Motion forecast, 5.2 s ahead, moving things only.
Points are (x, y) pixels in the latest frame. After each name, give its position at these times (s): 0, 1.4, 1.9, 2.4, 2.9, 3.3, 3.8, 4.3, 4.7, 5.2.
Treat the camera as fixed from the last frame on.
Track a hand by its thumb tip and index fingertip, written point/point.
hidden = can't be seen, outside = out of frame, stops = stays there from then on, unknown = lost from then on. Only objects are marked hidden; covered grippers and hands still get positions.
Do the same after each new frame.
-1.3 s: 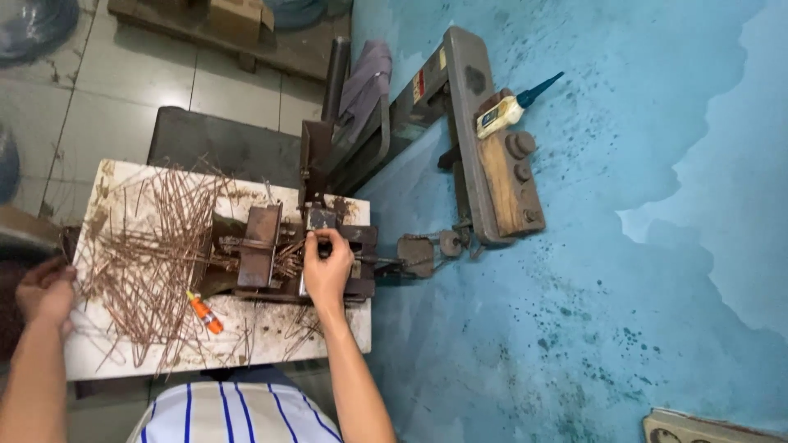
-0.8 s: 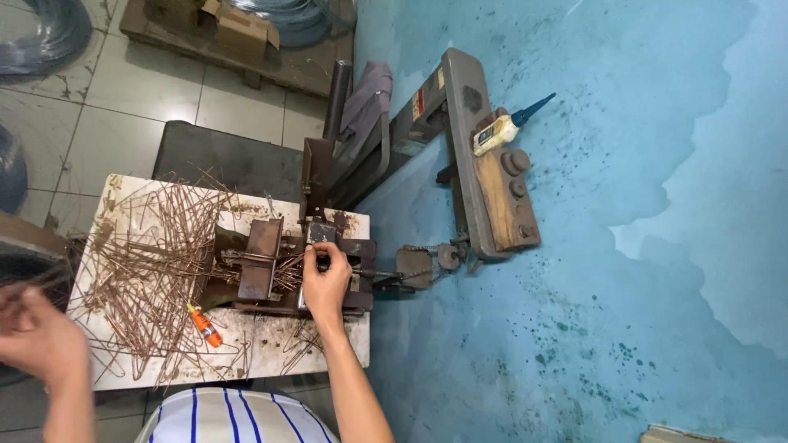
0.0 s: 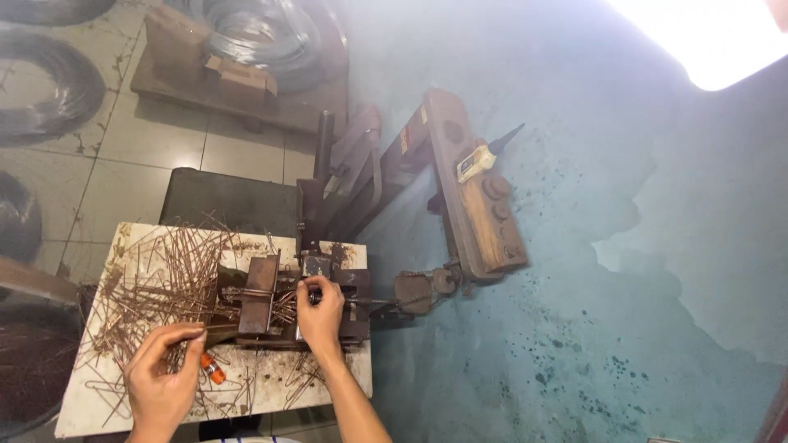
small bunch of thin copper wires: (199, 329) (274, 275) (275, 278) (275, 277) (241, 281) (244, 286) (254, 292) (261, 294) (272, 295) (277, 294)
left hand: (198, 343)/(198, 334) (275, 281)/(281, 267) (272, 286)/(281, 270) (270, 285)/(281, 267) (236, 279)/(240, 259) (234, 296)/(238, 278) (245, 302)/(250, 293) (238, 302)/(249, 297) (243, 310)/(254, 294) (248, 328)/(264, 289)
right hand: (303, 285)/(302, 288) (283, 283)/(281, 274) (278, 289)/(278, 285) (282, 282)/(283, 279) (302, 262)/(302, 255) (253, 293)/(253, 288) (252, 299)/(254, 289) (256, 302)/(278, 278) (317, 303)/(311, 294) (309, 302)/(297, 288)

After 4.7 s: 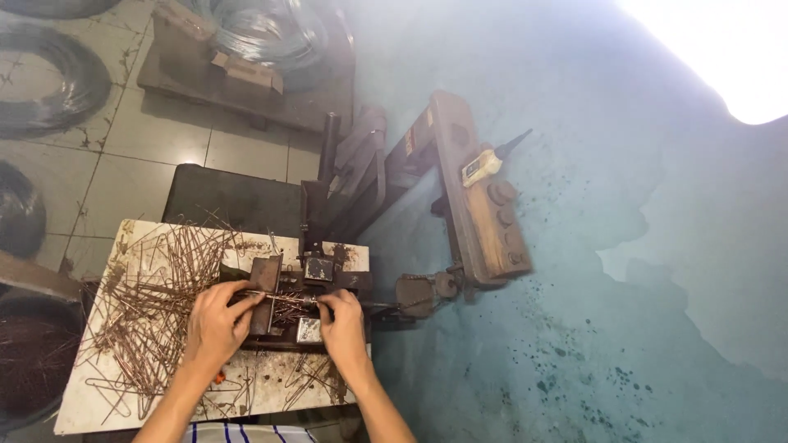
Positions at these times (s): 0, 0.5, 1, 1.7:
left hand: (249, 311)/(260, 295) (253, 329)/(270, 291) (249, 326)/(271, 289) (290, 332)/(273, 290)
right hand: (322, 306)/(317, 297) (315, 305)/(303, 291) (309, 317)/(314, 307) (262, 375)/(275, 345)

